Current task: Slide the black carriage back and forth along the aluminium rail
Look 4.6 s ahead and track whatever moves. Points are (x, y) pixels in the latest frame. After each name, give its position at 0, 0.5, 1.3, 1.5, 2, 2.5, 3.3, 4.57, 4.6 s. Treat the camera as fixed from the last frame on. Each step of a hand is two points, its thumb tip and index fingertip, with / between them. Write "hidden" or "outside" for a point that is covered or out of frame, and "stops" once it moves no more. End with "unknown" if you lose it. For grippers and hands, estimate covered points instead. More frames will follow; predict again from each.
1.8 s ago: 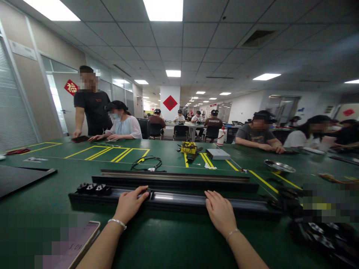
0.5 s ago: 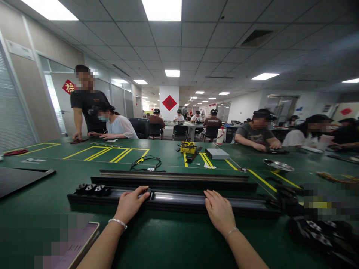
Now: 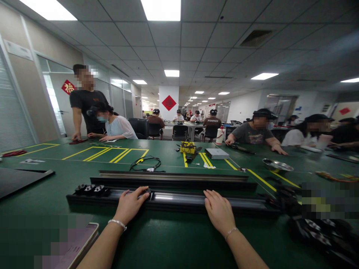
black carriage: (146, 194) (148, 194) (152, 194) (153, 194) (154, 195) (155, 195) (157, 195) stops
left hand: (147, 193)/(148, 189) (150, 194)/(150, 189) (153, 195)/(154, 189) (154, 196)/(154, 189) (155, 205)/(153, 187) (157, 208)/(154, 187) (158, 209)/(156, 187) (161, 209)/(158, 187) (161, 209)/(158, 187)

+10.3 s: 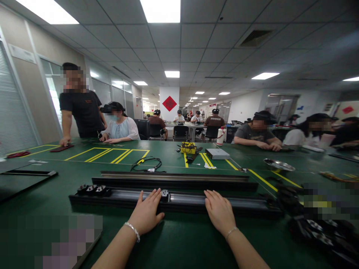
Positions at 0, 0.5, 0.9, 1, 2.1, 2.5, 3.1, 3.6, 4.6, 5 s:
black carriage: (165, 195) (167, 195) (167, 195) (167, 195) (170, 195) (169, 196) hidden hidden (172, 195) (175, 196)

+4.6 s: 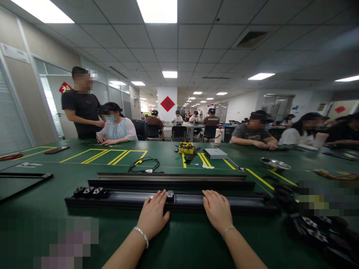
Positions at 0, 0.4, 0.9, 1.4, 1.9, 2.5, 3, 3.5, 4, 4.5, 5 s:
black carriage: (170, 196) (173, 196) (175, 196) (175, 196) (175, 196) (176, 196) (179, 196) stops
left hand: (167, 212)/(168, 194) (168, 213)/(170, 195) (169, 214)/(172, 194) (170, 214)/(172, 194) (171, 214)/(172, 194) (173, 214)/(174, 194) (176, 214)/(177, 194) stops
right hand: (206, 198)/(202, 192) (206, 198)/(202, 192) (206, 198)/(202, 192) (206, 198)/(203, 192) (206, 198)/(202, 192) (206, 198)/(202, 192) (206, 198)/(202, 192) (206, 198)/(202, 192) (206, 198)/(202, 192) (205, 198)/(202, 192) (193, 204)/(189, 193)

